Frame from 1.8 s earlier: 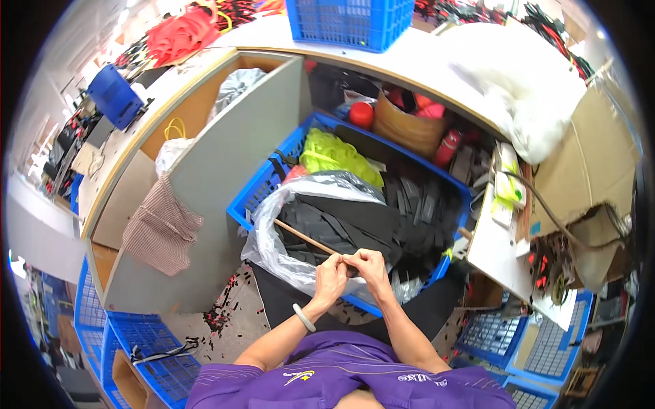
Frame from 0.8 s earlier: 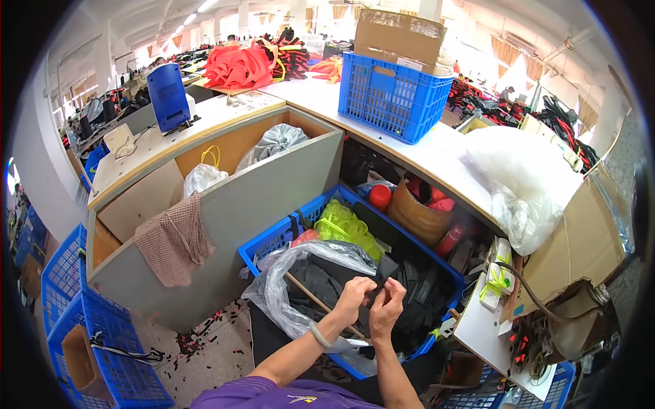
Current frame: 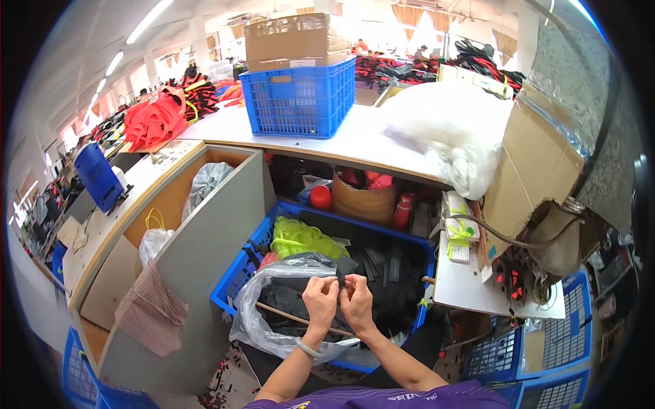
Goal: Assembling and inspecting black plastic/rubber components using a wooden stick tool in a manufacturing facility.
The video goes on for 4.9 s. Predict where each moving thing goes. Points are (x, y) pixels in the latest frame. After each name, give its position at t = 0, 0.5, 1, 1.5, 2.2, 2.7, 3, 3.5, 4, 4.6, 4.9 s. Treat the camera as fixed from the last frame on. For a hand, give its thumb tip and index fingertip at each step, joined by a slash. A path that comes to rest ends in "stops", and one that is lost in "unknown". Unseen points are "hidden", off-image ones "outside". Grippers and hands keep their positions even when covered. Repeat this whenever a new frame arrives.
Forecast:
short black fabric sleeve: (344, 272) (340, 269) (346, 281) (338, 280) (331, 288) (343, 304) (342, 301) (333, 307) (326, 295) (353, 297) (357, 285)
left hand: (336, 283)/(335, 279) (339, 282)/(340, 283) (337, 277)/(336, 285) (332, 277)/(331, 285) (322, 281)/(322, 292) (334, 295)/(331, 306) (333, 304)/(338, 298) (322, 302)/(324, 306) (318, 298)/(324, 291) (347, 298)/(352, 296) (344, 287)/(352, 284)
right hand: (347, 287)/(351, 277) (351, 285)/(352, 279) (350, 281)/(352, 278) (344, 287)/(344, 267) (343, 291)/(338, 272) (351, 300)/(337, 285) (353, 300)/(345, 286) (347, 305)/(345, 296) (329, 304)/(338, 296) (359, 298)/(364, 300) (382, 283)/(387, 280)

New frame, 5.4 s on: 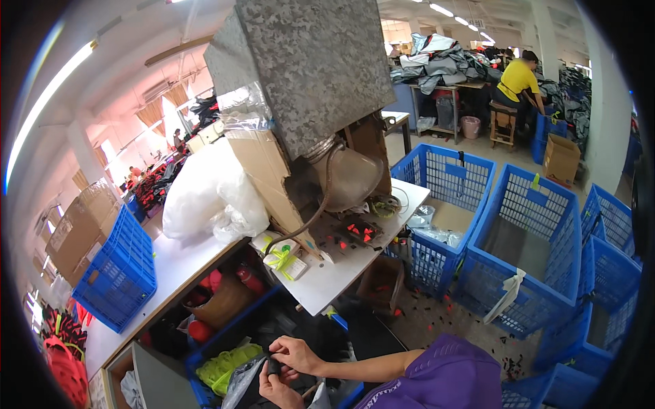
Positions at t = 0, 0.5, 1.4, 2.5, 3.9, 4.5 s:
wooden stick: (310, 390) (310, 390) (310, 390) (310, 390) (310, 390) outside
short black fabric sleeve: (273, 366) (272, 381) (273, 396) (284, 400) hidden outside
left hand: (273, 374)/(276, 366) (263, 383)/(265, 375) (264, 385)/(259, 378) (264, 391)/(276, 396) (271, 405)/outside outside
right hand: (275, 355)/(274, 350) (280, 374)/(270, 372) (283, 398)/(282, 398) (292, 402)/(292, 400) outside (312, 398)/(309, 394)

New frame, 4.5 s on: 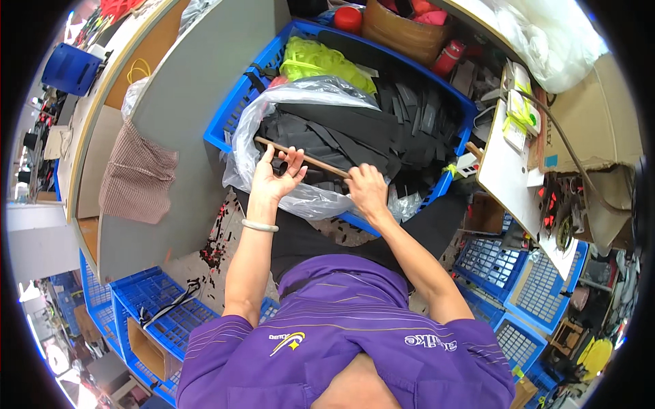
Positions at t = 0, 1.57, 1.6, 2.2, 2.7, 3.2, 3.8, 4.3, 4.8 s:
wooden stick: (311, 161) (311, 163) (312, 166) (312, 159) (298, 155) (293, 153) (314, 152) stops
short black fabric sleeve: (280, 164) (266, 135) (255, 132) (247, 122) (246, 125) (254, 121) (242, 134) (324, 175) (322, 216)
left hand: (270, 145)/(280, 154) (279, 122)/(293, 146) (261, 118)/(279, 139) (264, 110)/(273, 129) (233, 118)/(267, 123) (243, 127)/(256, 123) (241, 140)/(241, 144) (312, 165)/(341, 183) (331, 210)/(342, 216)
right hand: (348, 181)/(354, 177) (361, 208)/(354, 190) (366, 215)/(358, 198) (377, 216)/(370, 197) (351, 211)/(343, 194) (350, 212)/(340, 198) (351, 179)/(352, 165) (328, 148)/(331, 152) (322, 196)/(329, 203)

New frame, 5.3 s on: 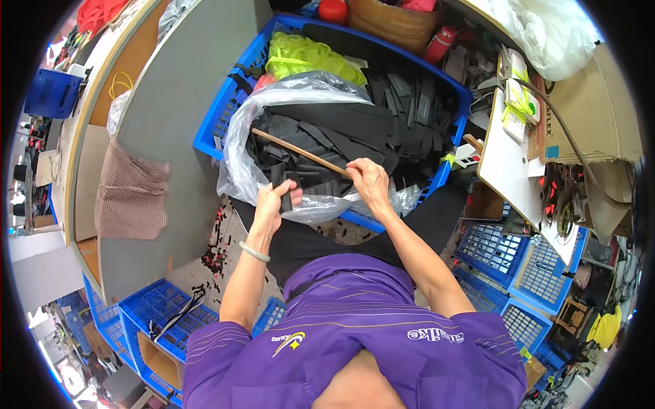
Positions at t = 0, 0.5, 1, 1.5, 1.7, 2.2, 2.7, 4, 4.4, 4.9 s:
wooden stick: (309, 155) (322, 162) stops
short black fabric sleeve: (281, 187) (308, 174) (335, 178) (325, 181) (323, 183) (322, 184) (301, 172) (281, 155) (285, 147) (299, 135)
long flat black strap: hidden (348, 149) (369, 186) (364, 190) (358, 190) (350, 190) (336, 197) (319, 195) (310, 174) (320, 168)
left hand: (289, 183)/(293, 185) (317, 169)/(323, 164) (345, 175)/(350, 163) (339, 179)/(346, 167) (336, 178)/(344, 170) (318, 160)/(328, 160) (330, 165)/(320, 161) (281, 126)/(285, 139) (286, 124)/(300, 128) (327, 126)/(347, 129)
right hand: (352, 169)/(353, 168) (364, 163)/(366, 160) (395, 218)/(395, 206) (369, 181)/(370, 170) (351, 200)/(365, 183) (362, 197)/(368, 197) (343, 206)/(344, 202) (319, 218)/(316, 185) (314, 210)/(308, 176) (363, 213)/(368, 191)

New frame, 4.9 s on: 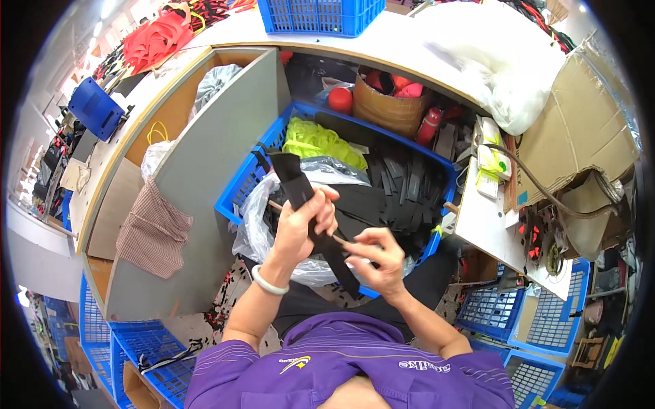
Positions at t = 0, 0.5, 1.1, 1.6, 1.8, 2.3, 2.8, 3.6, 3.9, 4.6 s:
short black fabric sleeve: (302, 199) (347, 264) (373, 224) (378, 230) (375, 218) hidden hidden hidden hidden hidden
long flat black strap: (316, 225) (349, 251) (372, 230) (377, 233) (375, 224) (387, 208) hidden hidden hidden hidden
left hand: (320, 194)/(335, 197) (359, 279)/(377, 290) (367, 238)/(378, 247) (375, 242)/(376, 251) (376, 228)/(379, 237) (288, 240)/(287, 240) (288, 236)/(283, 237) (335, 239)/(324, 243) (333, 239)/(321, 243) (336, 244)/(337, 245)
right hand: (349, 262)/(352, 244) (369, 212)/(363, 213) (370, 188)/(371, 195) (378, 211)/(386, 221) (382, 218)/(380, 213) (389, 191)/(389, 188) (354, 255)/(352, 254) (352, 256)/(357, 239) (349, 276)/(350, 264) (356, 236)/(353, 239)

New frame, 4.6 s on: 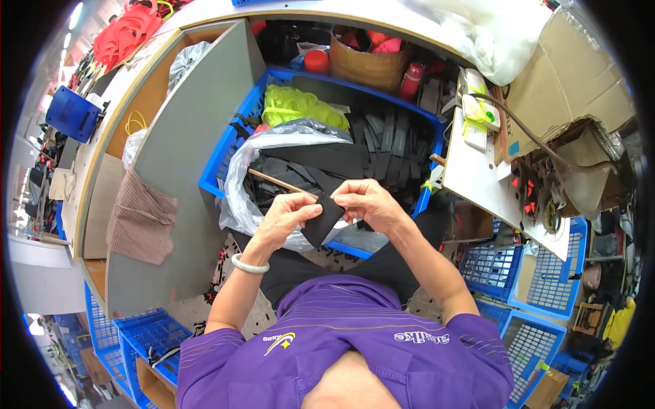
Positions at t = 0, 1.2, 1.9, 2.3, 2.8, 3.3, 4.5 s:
short black fabric sleeve: (321, 219) (342, 192) (348, 206) (352, 169) (341, 181) (324, 156) (343, 157)
left hand: (319, 209)/(321, 210) (343, 198)/(339, 188) (344, 199)/(343, 197) (342, 183)/(341, 182) (334, 169)/(339, 171) (329, 177)/(327, 179) (339, 161)/(332, 168)
right hand: (340, 198)/(337, 202) (352, 197)/(352, 190) (349, 196)/(358, 204) (354, 181)/(356, 170) (354, 175)/(363, 166) (342, 175)/(344, 158) (348, 168)/(344, 148)

